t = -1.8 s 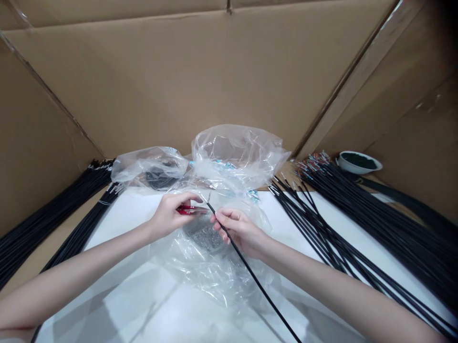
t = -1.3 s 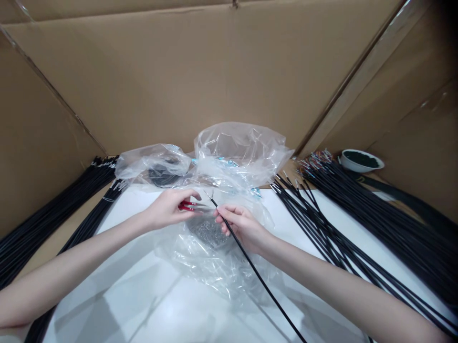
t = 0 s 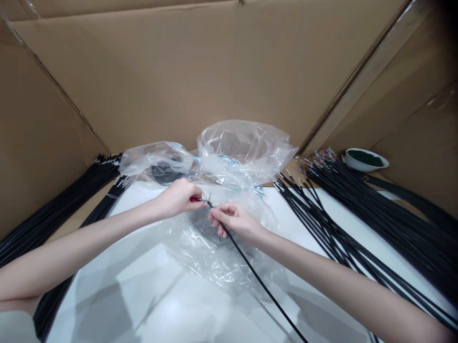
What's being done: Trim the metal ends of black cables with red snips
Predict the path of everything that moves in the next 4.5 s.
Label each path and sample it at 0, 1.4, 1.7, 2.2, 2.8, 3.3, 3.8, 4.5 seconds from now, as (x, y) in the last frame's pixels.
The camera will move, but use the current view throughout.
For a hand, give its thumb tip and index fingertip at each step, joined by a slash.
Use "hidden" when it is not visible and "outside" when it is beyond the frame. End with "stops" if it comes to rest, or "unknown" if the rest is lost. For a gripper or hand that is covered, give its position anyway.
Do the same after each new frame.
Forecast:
black cable with metal ends: (255, 274) (265, 269) (260, 271) (263, 266) (258, 261) (257, 262) stops
right hand: (208, 210)/(210, 221) (212, 208)/(214, 215) (207, 210)/(213, 217) (212, 206)/(214, 213) (211, 203)/(211, 213) (210, 204)/(210, 215) (210, 205)/(210, 215) (212, 206)/(210, 211)

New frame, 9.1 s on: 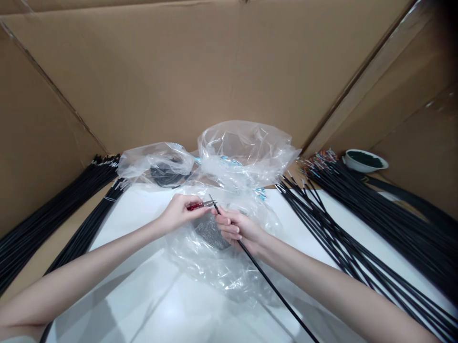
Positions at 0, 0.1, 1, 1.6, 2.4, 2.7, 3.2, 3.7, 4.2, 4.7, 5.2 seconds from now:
black cable with metal ends: (264, 274) (264, 275) (263, 276) (266, 275) (258, 275) (256, 276) (256, 277) (259, 276) (262, 275) (257, 273) (255, 274)
left hand: (209, 209)/(202, 215) (210, 209)/(202, 216) (210, 209)/(194, 214) (210, 210)/(199, 213) (208, 209)/(194, 213) (209, 209)/(193, 215) (207, 209)/(195, 212) (210, 207)/(195, 215) (209, 211)/(192, 213) (207, 207)/(194, 213) (209, 208)/(197, 217)

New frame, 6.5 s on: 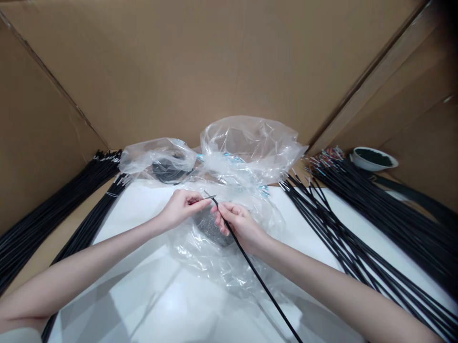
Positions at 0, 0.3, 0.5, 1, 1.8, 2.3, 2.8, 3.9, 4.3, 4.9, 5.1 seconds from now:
red-handled snips: (200, 199) (196, 197) (198, 201) (202, 202) (200, 202) (196, 200) (204, 192) (180, 203) (142, 161) (104, 202) (116, 203)
black cable with metal ends: (256, 273) (258, 272) (257, 275) (254, 276) (258, 276) (258, 276) (259, 278) outside outside outside hidden
left hand: (211, 201)/(202, 213) (207, 201)/(197, 207) (208, 206)/(197, 211) (212, 207)/(202, 214) (210, 206)/(194, 212) (205, 204)/(195, 209) (215, 202)/(202, 196) (203, 210)/(186, 218) (164, 168)/(162, 169) (127, 206)/(119, 207) (136, 207)/(129, 208)
right hand: (216, 205)/(213, 212) (218, 202)/(214, 210) (216, 207)/(216, 212) (218, 222)/(218, 216) (216, 208)/(216, 217) (219, 220)/(222, 215) (216, 209)/(210, 203) (214, 208)/(211, 191) (233, 239)/(233, 248) (311, 224)/(307, 233) (309, 231)/(302, 238)

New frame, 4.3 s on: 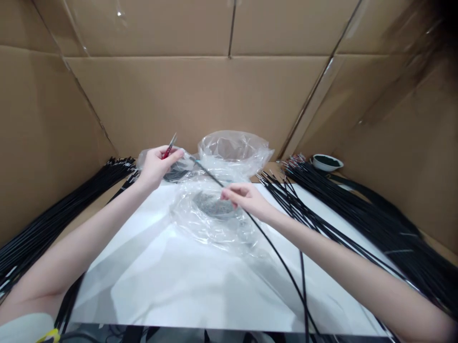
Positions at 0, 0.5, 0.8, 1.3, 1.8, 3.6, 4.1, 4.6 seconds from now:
red-handled snips: (169, 149) (136, 179) (145, 180) (156, 181) (235, 208) (177, 181) (204, 190) (223, 198)
black cable with metal ends: (270, 243) (82, 273) hidden hidden hidden hidden hidden hidden
black cable with metal ends: hidden (321, 287) (309, 292) (339, 260) (281, 187) (231, 170) (248, 183) (235, 193)
loose bunch of black cables: (315, 226) (315, 226) (315, 226) (315, 226) (315, 226) (315, 215) (294, 194) (294, 194)
left hand: (182, 152)/(179, 156) (152, 183)/(144, 186) (158, 184)/(151, 187) (172, 183)/(169, 186) (251, 218)/(240, 223) (192, 185)/(188, 194) (210, 192)/(208, 198) (228, 191)/(223, 193)
right hand: (224, 190)/(224, 201) (278, 199)/(278, 207) (280, 207)/(277, 215) (309, 172)/(304, 179) (314, 138)/(298, 145) (313, 220)/(316, 214) (333, 189)/(341, 181) (240, 193)/(240, 202)

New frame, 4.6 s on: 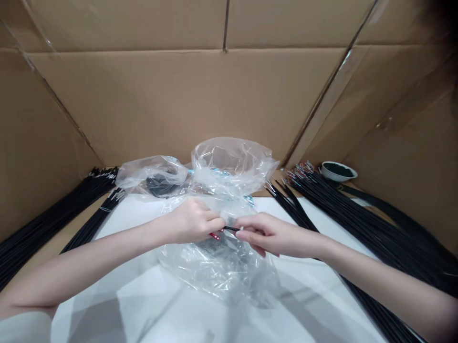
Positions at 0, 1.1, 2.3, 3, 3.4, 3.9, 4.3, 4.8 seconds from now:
red-handled snips: (216, 234) (188, 202) (195, 208) (201, 221) (201, 213) (198, 210) (197, 218) (193, 202)
black cable with metal ends: (231, 229) (218, 218) (212, 214) (212, 209) (213, 210) (234, 234) (231, 228) (213, 211)
left hand: (222, 225)/(216, 226) (205, 205)/(202, 204) (203, 212)/(201, 212) (199, 213)/(207, 212) (201, 210)/(205, 209) (204, 211)/(203, 208) (201, 213)/(204, 211) (203, 203)/(199, 208)
right hand: (237, 233)/(238, 241) (216, 222)/(218, 221) (209, 219)/(210, 218) (209, 214)/(215, 215) (209, 215)/(210, 213) (209, 218)/(215, 216) (213, 213)/(218, 213) (209, 215)/(217, 216)

